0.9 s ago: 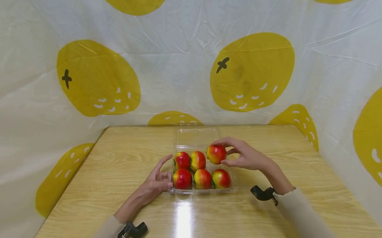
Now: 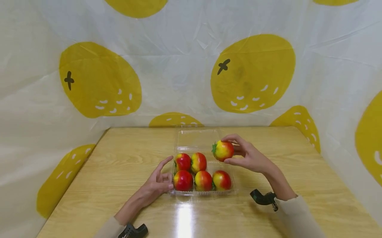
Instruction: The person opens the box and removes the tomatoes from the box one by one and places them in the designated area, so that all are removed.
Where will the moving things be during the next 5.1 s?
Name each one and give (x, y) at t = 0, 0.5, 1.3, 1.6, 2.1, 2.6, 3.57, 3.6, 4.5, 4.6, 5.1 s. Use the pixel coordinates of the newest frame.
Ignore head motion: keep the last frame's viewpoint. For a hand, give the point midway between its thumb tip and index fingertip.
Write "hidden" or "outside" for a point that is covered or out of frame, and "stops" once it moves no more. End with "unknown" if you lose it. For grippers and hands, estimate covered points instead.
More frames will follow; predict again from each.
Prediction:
red and yellow tomato: (223, 151) (227, 146) (238, 139) (240, 136) (245, 134) (248, 134) (252, 137) (252, 137) (250, 142) stops
right hand: (228, 151) (234, 147) (247, 140) (249, 137) (251, 134) (254, 133) (259, 138) (259, 138) (257, 143) stops

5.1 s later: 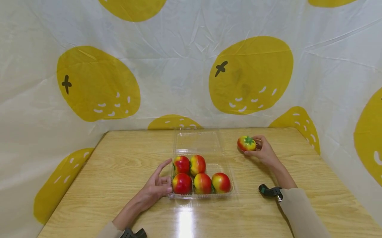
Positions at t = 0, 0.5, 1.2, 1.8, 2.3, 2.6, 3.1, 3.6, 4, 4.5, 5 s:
right hand: (253, 145) (253, 145) (251, 145) (251, 145) (252, 144) (254, 142) (257, 140) (258, 136) (254, 135) (246, 138) (236, 146)

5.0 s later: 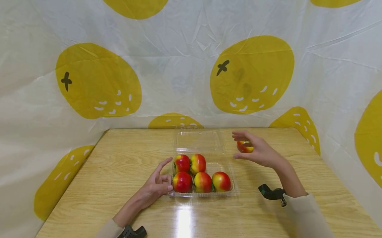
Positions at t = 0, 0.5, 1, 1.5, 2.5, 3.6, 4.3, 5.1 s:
red and yellow tomato: (221, 181) (221, 181) (221, 181) (221, 181) (222, 177) (226, 164) (231, 156) (235, 152)
right hand: (237, 146) (226, 160) (221, 174) (221, 183) (222, 178) (228, 165) (235, 156) (239, 151)

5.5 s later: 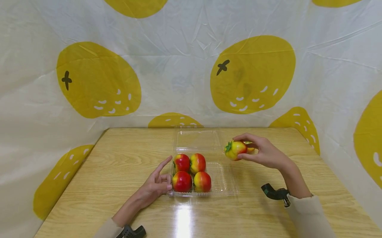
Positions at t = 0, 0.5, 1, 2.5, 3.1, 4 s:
red and yellow tomato: (236, 150) (238, 148) (241, 145) (252, 138) (256, 137) (262, 137)
right hand: (241, 150) (243, 147) (246, 144) (258, 138) (261, 137) (268, 135)

